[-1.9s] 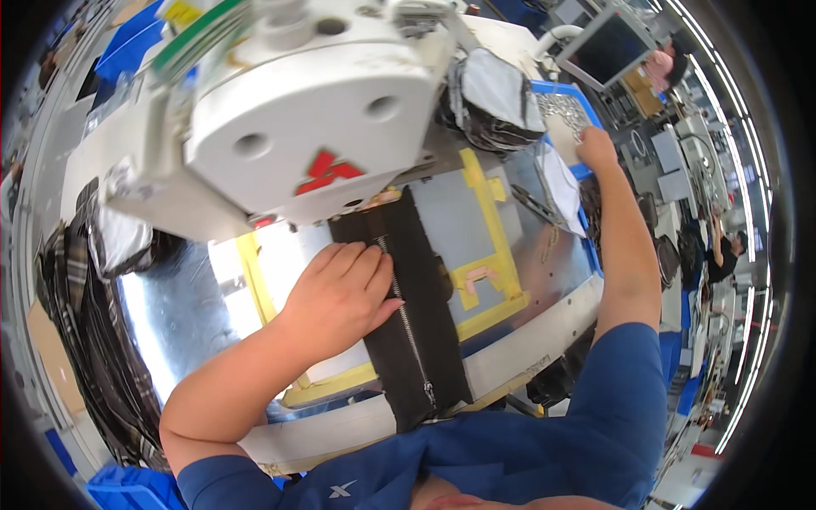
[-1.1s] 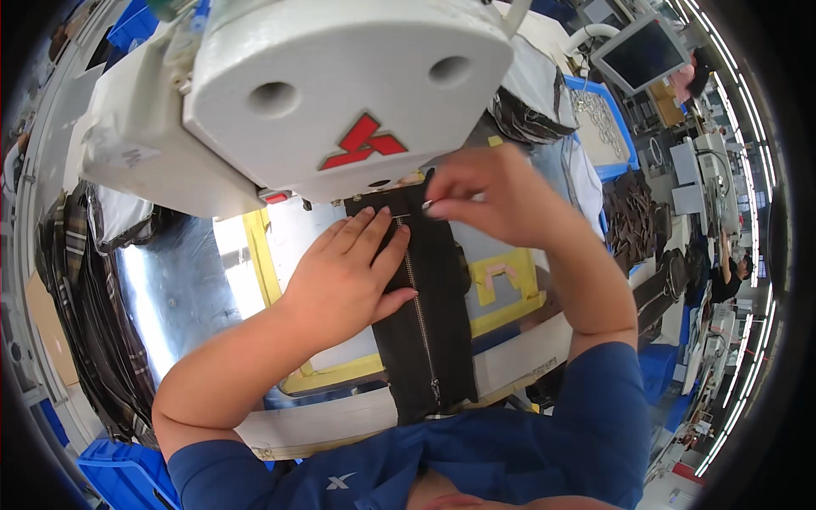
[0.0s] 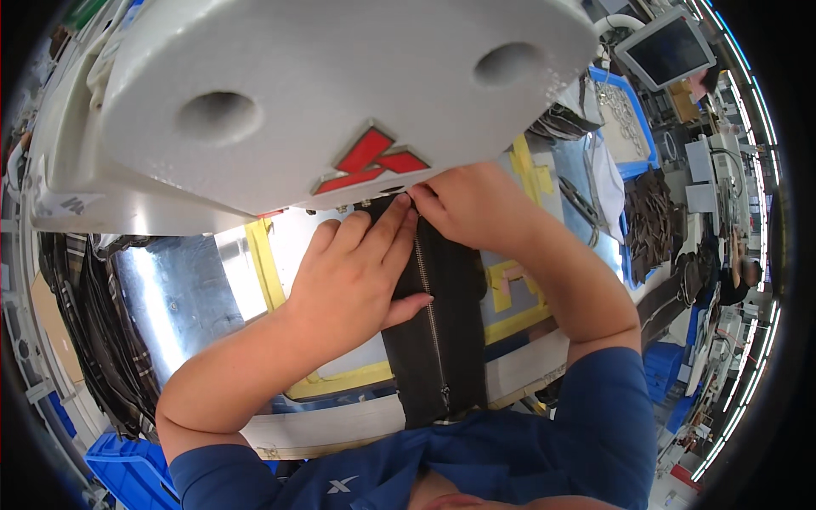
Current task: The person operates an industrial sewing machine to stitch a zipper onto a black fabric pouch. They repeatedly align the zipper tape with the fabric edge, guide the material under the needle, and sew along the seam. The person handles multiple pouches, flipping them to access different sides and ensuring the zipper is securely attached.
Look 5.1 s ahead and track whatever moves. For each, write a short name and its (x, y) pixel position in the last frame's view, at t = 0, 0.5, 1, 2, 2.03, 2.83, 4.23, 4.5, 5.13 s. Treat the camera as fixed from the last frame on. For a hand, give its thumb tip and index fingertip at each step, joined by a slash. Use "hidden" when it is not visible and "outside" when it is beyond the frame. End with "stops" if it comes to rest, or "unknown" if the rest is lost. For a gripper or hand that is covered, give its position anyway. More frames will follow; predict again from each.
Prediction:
black zippered fabric panel with plaid section: (431, 310) (429, 306) (428, 308) (401, 310) (402, 310) (401, 316) (407, 327) stops
left hand: (414, 300)/(406, 217) (414, 299)/(405, 215) (409, 295)/(397, 215) (394, 276)/(368, 211) (396, 276)/(370, 211) (401, 281)/(370, 205) (405, 302)/(361, 195) stops
right hand: (416, 189)/(420, 187) (436, 225)/(419, 195) (435, 219)/(421, 199) (403, 217)/(399, 206) (404, 216)/(400, 206) (396, 245)/(389, 197) (385, 281)/(390, 193) stops

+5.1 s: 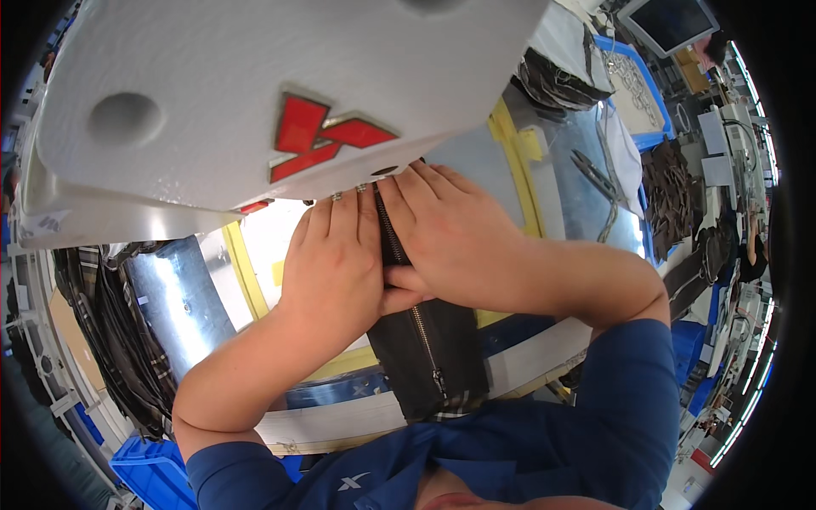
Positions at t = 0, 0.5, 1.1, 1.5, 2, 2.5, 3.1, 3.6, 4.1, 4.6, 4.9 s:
black zippered fabric panel with plaid section: (418, 314) (419, 315) (412, 312) (438, 375) stops
small black pouch with white lining: hidden hidden (90, 225) (384, 355) (414, 312) stops
left hand: (415, 289)/(366, 185) (420, 286)/(367, 186) (139, 242)/(126, 235) (390, 385)/(390, 381) (358, 250)/(357, 229) (364, 264)/(368, 244) (374, 265)/(376, 246) (375, 263)/(373, 248) (376, 262)/(374, 248) (376, 265)/(376, 251) (370, 258)/(373, 250)
right hand: (395, 270)/(392, 178) (394, 267)/(391, 179) (379, 265)/(382, 190) (377, 269)/(363, 235) (409, 247)/(410, 223) (418, 256)/(412, 242) (411, 258)/(416, 254) (410, 260)/(410, 248) (403, 261)/(403, 245) (408, 255)/(408, 245) (408, 252)/(406, 243)

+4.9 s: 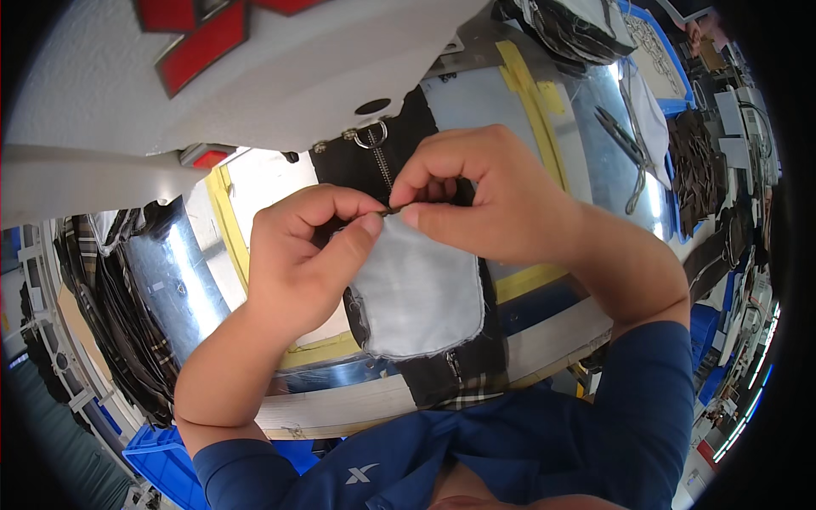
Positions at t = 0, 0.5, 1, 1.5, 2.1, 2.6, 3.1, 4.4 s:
small black pouch with white lining: (418, 283) (418, 279) (391, 211) (363, 207) (359, 207) (374, 200) (382, 198) (398, 194)
left hand: (371, 224)/(374, 215) (368, 211)/(365, 205) (318, 150)/(308, 130) (314, 155)/(300, 132) (316, 152)/(302, 129) (319, 149)/(306, 128) (322, 158)/(309, 135) (306, 229)/(288, 186)
right hand: (414, 215)/(412, 206) (409, 199)/(416, 197) (387, 117)/(405, 114) (393, 124)/(394, 119) (386, 119)/(396, 116) (415, 116)/(405, 110) (404, 110)/(411, 107) (408, 110)/(423, 109)

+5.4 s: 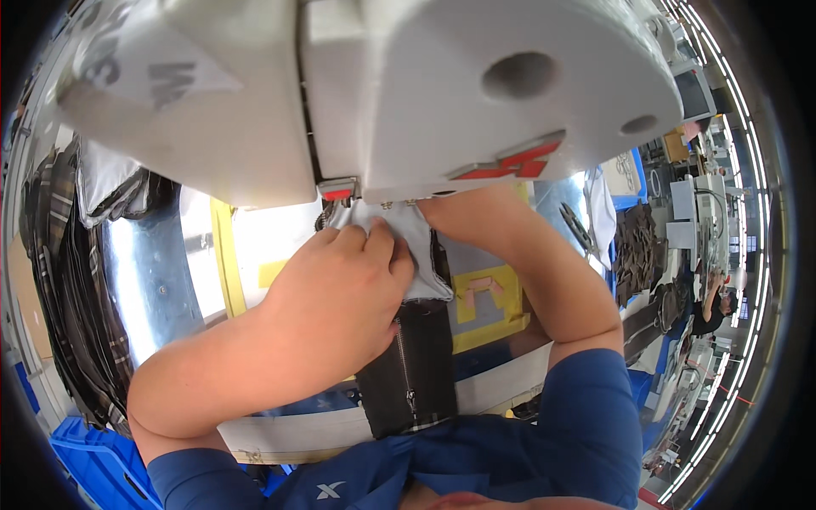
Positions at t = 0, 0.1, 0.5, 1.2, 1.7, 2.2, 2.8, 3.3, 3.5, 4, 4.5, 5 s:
black zippered fabric panel with plaid section: (404, 344) (404, 344) (404, 344) (404, 344) (404, 344) (410, 325) (421, 352) (390, 455) (493, 468) (380, 400) (434, 341) (447, 376)
metal D-ring: hidden hidden hidden hidden hidden hidden (354, 306) (386, 395) (401, 430) (435, 506) (433, 439) (447, 449)
small black pouch with white lining: (403, 245) (405, 243) (401, 245) (388, 245) (405, 242) (398, 224) (247, 267) (220, 468) outside outside (438, 473) (455, 483)
left hand: (382, 328)/(391, 252) (383, 325)/(392, 251) (382, 326)/(398, 255) (376, 330)/(393, 257) (396, 340)/(433, 284) (401, 308)/(405, 272) (120, 266)/(139, 296) (404, 470)/(433, 410) (462, 495)/(476, 473) unknown
right hand: (420, 188)/(405, 176) (418, 187)/(407, 174) (414, 192)/(407, 173) (414, 187)/(400, 172) (432, 171)/(437, 170) (413, 174)/(419, 172) (450, 354)/(442, 308) (463, 487)/(479, 442) (579, 450)/(512, 436) (409, 446)/(375, 415) (431, 382)/(412, 335) (496, 320)/(489, 277)

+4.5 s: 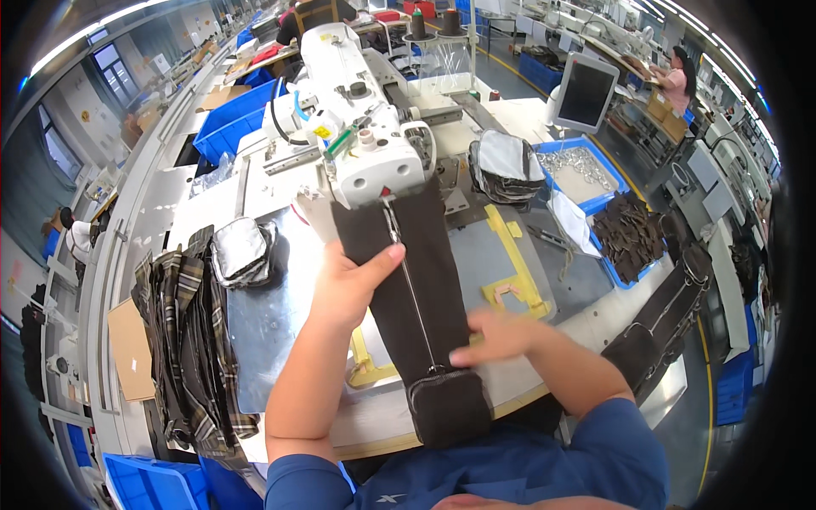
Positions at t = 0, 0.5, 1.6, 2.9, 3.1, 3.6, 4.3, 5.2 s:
black zippered fabric panel with plaid section: (412, 291) (427, 318) (439, 304) (429, 298) (422, 290) (427, 301) (428, 310) (413, 301)
metal D-ring: (436, 370) (438, 363) (449, 348) hidden hidden hidden hidden hidden
small black pouch with white lining: (449, 407) (451, 395) (462, 372) (469, 376) (460, 370) (467, 371) (469, 376) (460, 374)
left hand: (398, 251)/(395, 231) (429, 297)/(422, 274) (427, 343)/(434, 316) (436, 351)/(442, 356) (431, 346)/(434, 338) (422, 345)/(441, 333) (421, 355)/(435, 340) (410, 326)/(416, 335)
right hand: (449, 358)/(435, 335) (428, 265)/(418, 248) (452, 315)/(427, 266) (440, 303)/(428, 271) (434, 303)/(418, 262) (450, 313)/(428, 283) (456, 327)/(431, 299) (456, 310)/(433, 241)

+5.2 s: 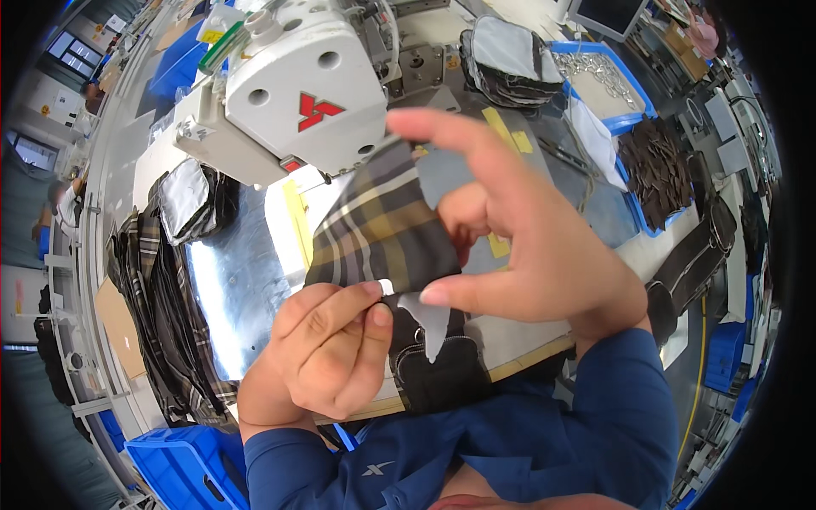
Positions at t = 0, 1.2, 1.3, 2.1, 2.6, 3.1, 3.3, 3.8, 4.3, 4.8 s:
black zippered fabric panel with plaid section: (383, 249) (378, 281) (380, 288) (383, 307) (372, 303) (378, 299) (389, 295) (395, 302) (395, 293) (382, 271)
small black pouch with white lining: (441, 375) (431, 381) (432, 384) (419, 395) (414, 401) (419, 401) (419, 403) (423, 401) (428, 386) (428, 389)
left hand: (372, 301)/(379, 317) (389, 342)/(394, 337) (398, 361)/(396, 349) (369, 365)/(356, 343) (346, 364)/(349, 341) (370, 341)/(371, 352) (378, 355)/(375, 357) (391, 351)/(380, 351) (395, 323)/(391, 293) (402, 328)/(411, 305)
right hand: (438, 282)/(398, 174) (432, 321)/(431, 308) (434, 331)/(434, 317) (438, 348)/(429, 340) (440, 352)/(433, 343) (441, 360)/(435, 352) (443, 363)/(433, 354) (443, 355)/(427, 345) (420, 313)/(415, 300) (435, 339)/(427, 327)

